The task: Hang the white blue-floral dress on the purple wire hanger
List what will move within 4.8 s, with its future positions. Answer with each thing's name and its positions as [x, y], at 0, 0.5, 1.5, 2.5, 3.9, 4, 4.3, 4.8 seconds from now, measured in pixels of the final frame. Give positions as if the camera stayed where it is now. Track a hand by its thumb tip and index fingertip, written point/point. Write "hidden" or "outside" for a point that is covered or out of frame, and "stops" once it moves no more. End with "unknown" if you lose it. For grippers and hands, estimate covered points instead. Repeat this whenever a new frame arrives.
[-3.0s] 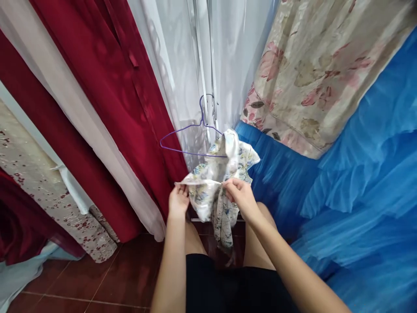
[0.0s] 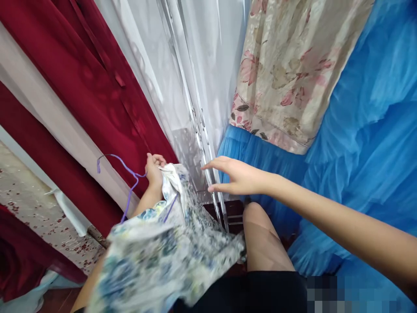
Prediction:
white blue-floral dress: [166, 256] [207, 202] [210, 193] [208, 182] [223, 191] [233, 195] [242, 217] [262, 262]
purple wire hanger: [140, 184] [219, 136] [201, 141] stops
left hand: [151, 149]/[163, 160] [172, 186]/[192, 179] [223, 230]/[217, 216] [225, 230]/[231, 230] [176, 185]/[176, 191] [182, 193]/[183, 198] [215, 208]/[222, 216] [235, 248]/[228, 253]
right hand: [210, 195]/[200, 174] [247, 164]/[251, 152] [225, 209]/[231, 220] [209, 148]/[208, 157] [236, 191]/[233, 198] [251, 196]/[247, 202] [232, 217]/[224, 211] [277, 243]/[282, 240]

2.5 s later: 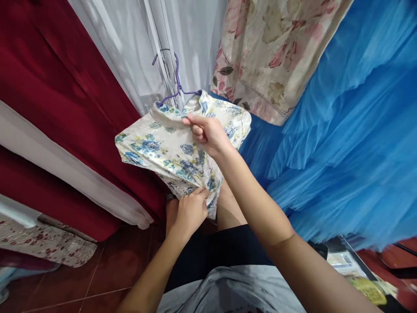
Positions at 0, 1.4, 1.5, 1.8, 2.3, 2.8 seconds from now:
white blue-floral dress: [184, 155] [202, 164] [211, 167] [220, 188] [236, 224] [204, 168]
left hand: [203, 200]/[209, 200] [147, 161]/[149, 167] [156, 169]/[158, 174] [193, 181]/[200, 188] [213, 215]/[206, 220] [165, 167]/[166, 175]
right hand: [184, 111]/[184, 124] [216, 163]/[212, 170] [230, 167]/[225, 173] [211, 188]/[202, 184] [252, 207]/[256, 204] [218, 99]/[220, 99]

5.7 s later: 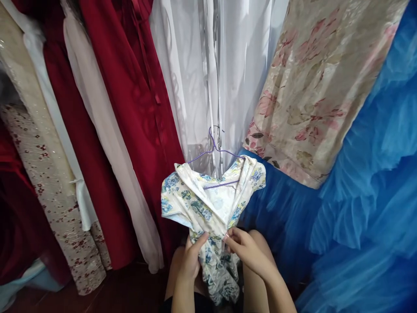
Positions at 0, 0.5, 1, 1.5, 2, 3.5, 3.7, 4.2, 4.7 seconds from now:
white blue-floral dress: [212, 213] [216, 223] [213, 211] [213, 209] [218, 214] [246, 258] [259, 283] [236, 208] [216, 200]
left hand: [205, 230]/[201, 221] [185, 227]/[177, 226] [239, 249]/[237, 237] [224, 252]/[222, 263] [211, 199]/[214, 191] [236, 231]/[240, 231] [246, 271]/[251, 257] [210, 202]/[204, 213] [169, 177]/[172, 178]
right hand: [222, 236]/[226, 242] [237, 238]/[247, 255] [233, 244]/[238, 257] [225, 180]/[236, 194] [224, 164]/[222, 170] [243, 252]/[228, 248] [261, 283]/[251, 266] [246, 157]/[251, 160] [238, 163]/[238, 163]

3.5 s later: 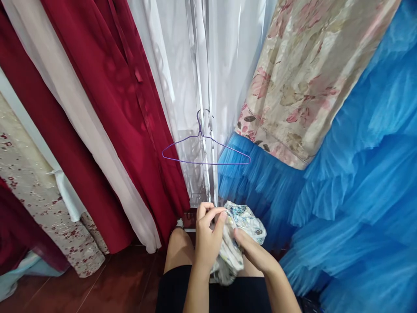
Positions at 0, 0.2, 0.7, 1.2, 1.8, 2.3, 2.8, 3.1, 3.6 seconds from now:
white blue-floral dress: [233, 237] [245, 256] [225, 192] [206, 185] [210, 183] [155, 250] [211, 205] [205, 193] [204, 194]
purple wire hanger: [203, 143] [203, 143] [203, 143] [203, 143] [200, 131] [144, 180] [224, 142] [208, 136] [213, 143]
left hand: [225, 213]/[228, 213] [234, 247]/[238, 234] [199, 188]/[194, 199] [158, 165]/[161, 166] [168, 142]/[169, 143] [175, 151]/[175, 149] [169, 169]/[182, 170] [189, 190]/[185, 183] [201, 214]/[195, 206]
right hand: [231, 231]/[217, 228] [246, 256]/[238, 242] [236, 141]/[241, 144] [228, 148]/[227, 147] [250, 135]/[250, 141] [210, 207]/[201, 167] [254, 173]/[258, 160] [242, 161]/[246, 142] [218, 205]/[216, 216]

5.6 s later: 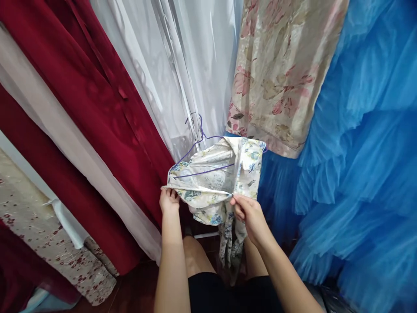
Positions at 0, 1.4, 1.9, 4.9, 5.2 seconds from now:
white blue-floral dress: [218, 184] [245, 255] [222, 220] hidden [202, 201]
left hand: [164, 181]/[168, 184] [244, 207]/[249, 209] [180, 205]/[173, 210] unknown
right hand: [234, 195]/[230, 206] [233, 241]/[233, 239] [241, 181]/[229, 172] [240, 242]/[243, 253] [211, 212]/[215, 227]

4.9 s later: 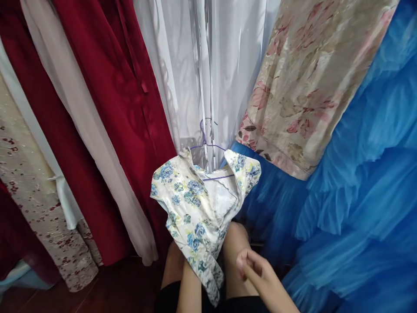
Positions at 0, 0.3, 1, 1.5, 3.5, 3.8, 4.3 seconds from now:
white blue-floral dress: hidden [202, 206] [208, 211] [207, 196] [237, 242] [236, 264] [224, 214]
right hand: [236, 255]/[236, 268] [210, 219]/[210, 235] [225, 232]/[229, 244] [217, 210]/[223, 223] [226, 261]/[226, 247] [241, 252]/[234, 252] [253, 159]/[256, 162]

